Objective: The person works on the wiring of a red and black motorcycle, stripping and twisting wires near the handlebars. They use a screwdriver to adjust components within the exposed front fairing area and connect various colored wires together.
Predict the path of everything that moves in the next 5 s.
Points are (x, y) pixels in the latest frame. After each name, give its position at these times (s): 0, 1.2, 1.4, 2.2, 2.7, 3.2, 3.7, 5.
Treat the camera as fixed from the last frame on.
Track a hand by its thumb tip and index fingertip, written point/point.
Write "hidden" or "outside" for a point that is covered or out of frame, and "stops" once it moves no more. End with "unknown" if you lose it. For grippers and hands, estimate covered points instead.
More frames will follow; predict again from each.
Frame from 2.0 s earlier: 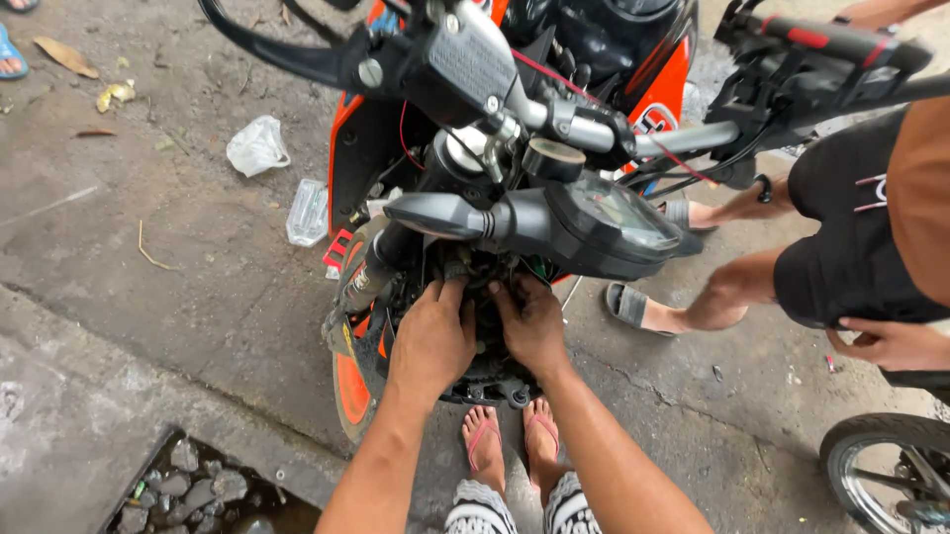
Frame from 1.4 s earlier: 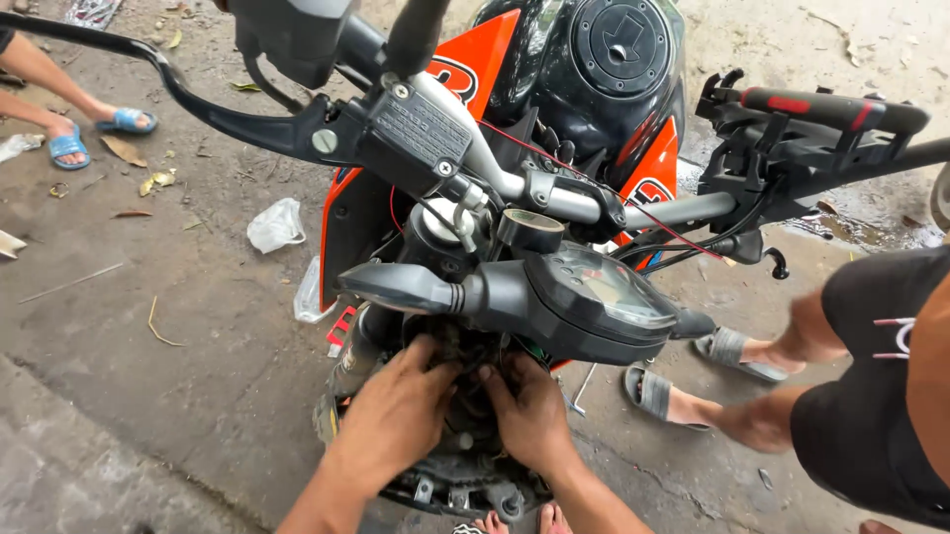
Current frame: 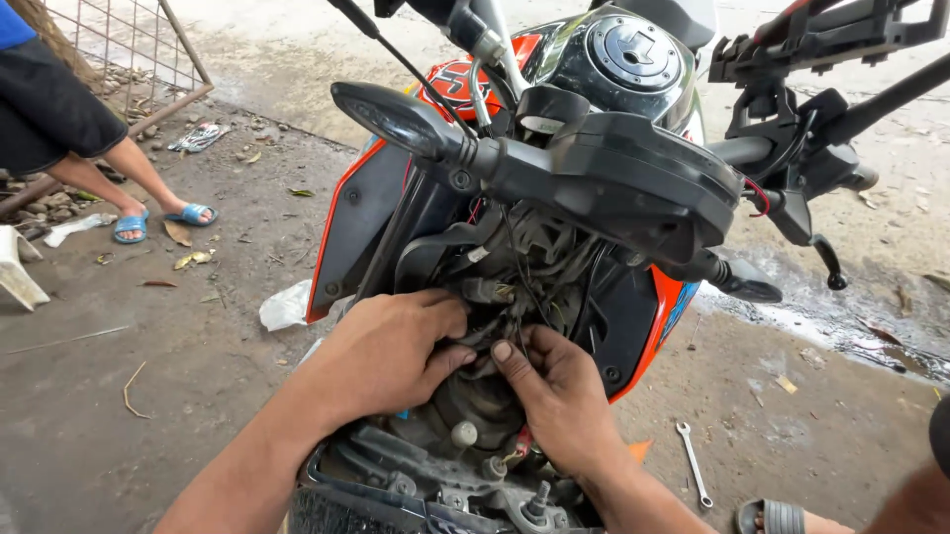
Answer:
thin black wire with stripped end: (522, 274) (525, 258) (505, 262) (512, 277) (512, 248) (524, 267) (528, 266) (537, 270)
gray wiring harness with multi-pin connector: (482, 329) (469, 298) (469, 299) (463, 335) (467, 313) (471, 302) (468, 307) (460, 311)
left hand: (463, 356)/(445, 344) (440, 304)/(446, 291) (438, 303)/(449, 289) (435, 310)/(445, 294) (424, 310)/(439, 283) (435, 309)/(439, 295) (439, 321)/(442, 308) (433, 324)/(431, 311)
right hand: (499, 346)/(504, 367) (549, 317)/(547, 305) (524, 314)/(520, 304) (519, 344)/(496, 336) (564, 329)/(558, 309) (590, 321)/(592, 315) (576, 330)/(582, 313) (567, 385)/(588, 405)

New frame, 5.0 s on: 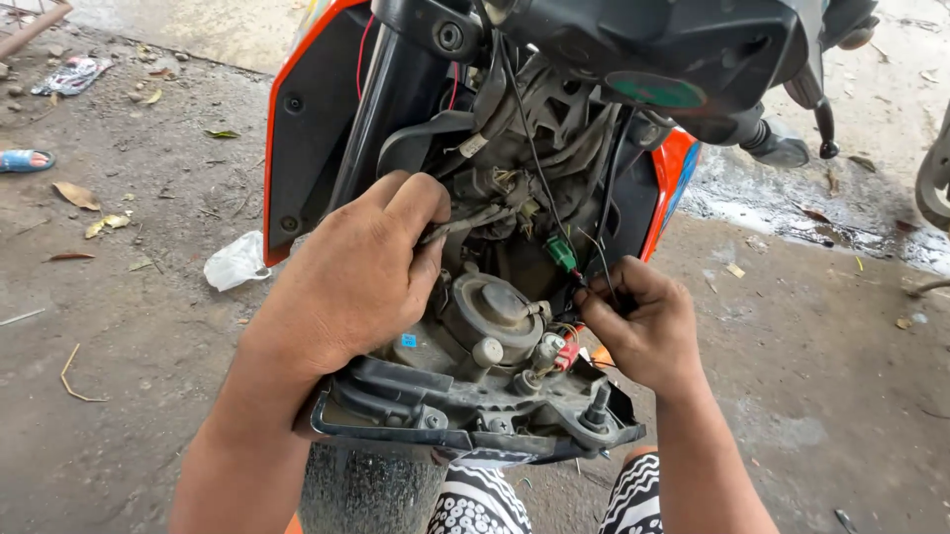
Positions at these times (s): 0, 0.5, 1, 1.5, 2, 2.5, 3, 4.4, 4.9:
thin black wire with stripped end: (539, 171) (526, 181) (542, 177) (551, 159) (538, 153) (539, 172) (527, 147) (540, 149) (549, 183)
gray wiring harness with multi-pin connector: (468, 223) (466, 234) (462, 221) (464, 243) (460, 228) (489, 228) (479, 211) (454, 221) (449, 228)
left hand: (437, 242)/(433, 227) (429, 255)/(445, 221) (403, 227)/(428, 179) (436, 244)/(420, 201) (428, 243)/(436, 196) (476, 279)/(468, 241) (466, 273)/(463, 228) (428, 239)/(413, 226) (425, 198)/(438, 191)
right hand: (583, 294)/(609, 311) (578, 301)/(607, 317) (598, 239)/(605, 253) (481, 268)/(497, 242) (551, 254)/(562, 234) (583, 235)/(576, 213) (535, 214)/(527, 193) (493, 224)/(501, 226) (631, 208)/(605, 164)

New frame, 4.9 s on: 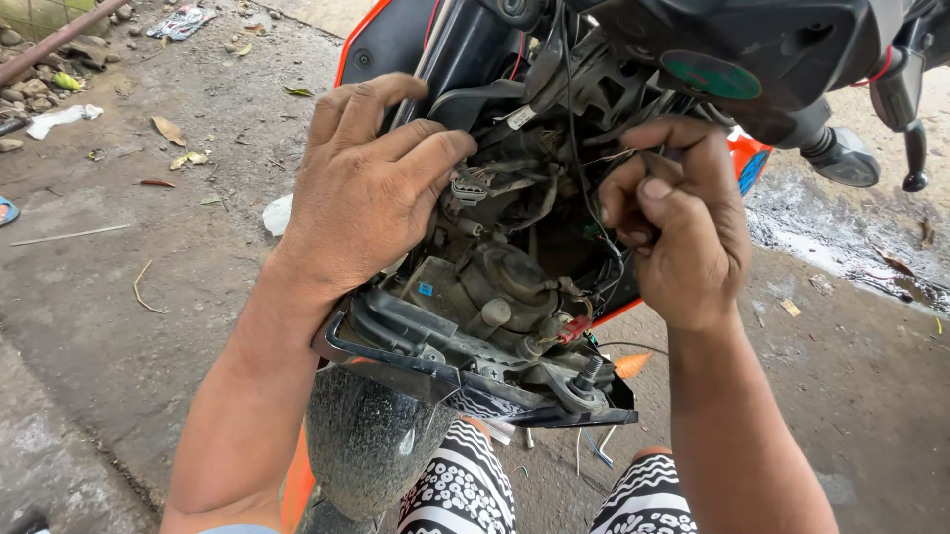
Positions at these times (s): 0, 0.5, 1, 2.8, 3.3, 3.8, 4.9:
thin black wire with stripped end: (576, 156) (558, 76) (558, 149) (496, 102) (491, 105) (505, 98) (586, 155)
gray wiring harness with multi-pin connector: (472, 185) (465, 188) (463, 193) (492, 175) (492, 176) (490, 189) hidden
black cable with green connector: (606, 260) (606, 260) (606, 260) (606, 260) (606, 260) (606, 260) (590, 229)
left hand: (453, 153)/(467, 147) (449, 167)/(471, 161) (432, 181)/(484, 159) (446, 155)/(507, 131) (449, 154)/(498, 135) (444, 161)/(507, 128) (526, 190)/(522, 156)
right hand: (652, 190)/(636, 145) (524, 148)/(522, 139) (606, 186)/(602, 160) unknown

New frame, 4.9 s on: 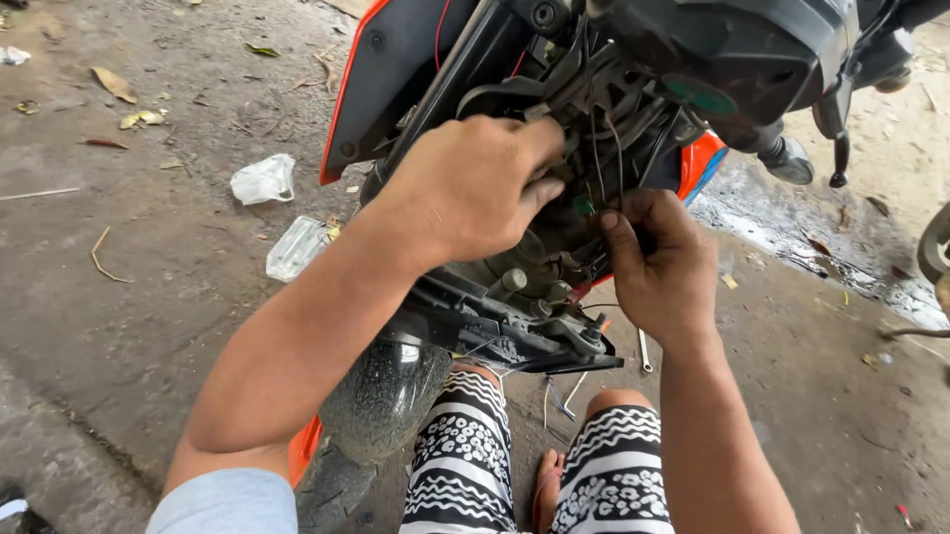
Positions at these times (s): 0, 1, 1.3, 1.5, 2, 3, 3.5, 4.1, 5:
thin black wire with stripped end: (597, 156) (726, 147) (701, 172) (666, 164) (680, 188) (647, 187) (656, 194) (659, 177) (655, 180)
black cable with green connector: (588, 215) (602, 224) (601, 216) (598, 214) (600, 235) (587, 232) (582, 241) (582, 220) (578, 235)
left hand: (548, 184)/(546, 155) (591, 180)/(595, 188) (587, 249)/(584, 255) (559, 268)/(566, 275) (559, 274)/(556, 272) (584, 289)/(565, 269) (561, 257)/(555, 273) (565, 256)/(555, 279) (589, 257)/(599, 253)
right hand: (616, 211)/(626, 215) (596, 299)/(571, 274) (595, 275)/(578, 270) (593, 273)/(578, 265) (640, 244)/(640, 241) (595, 265)/(594, 256) (618, 277)/(618, 258) (607, 239)/(602, 231) (607, 217)/(606, 205)

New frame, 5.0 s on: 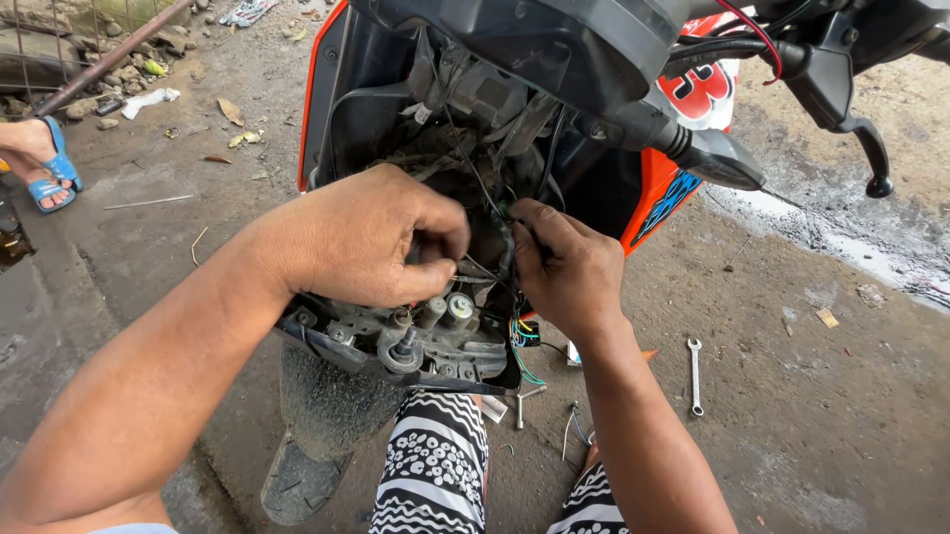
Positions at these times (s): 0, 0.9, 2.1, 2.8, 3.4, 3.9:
thin black wire with stripped end: (482, 181) (491, 163) (482, 158) stops
left hand: (451, 267)/(473, 264) (447, 255)/(481, 251) (457, 242)/(458, 246) (472, 220)/(499, 223) (470, 260)/(502, 257) (463, 248)/(505, 241)
right hand: (519, 226)/(510, 212) (522, 225)/(524, 217) (489, 268)/(514, 246) (493, 267)/(485, 249) (509, 250)/(504, 264) (504, 247)/(498, 252)

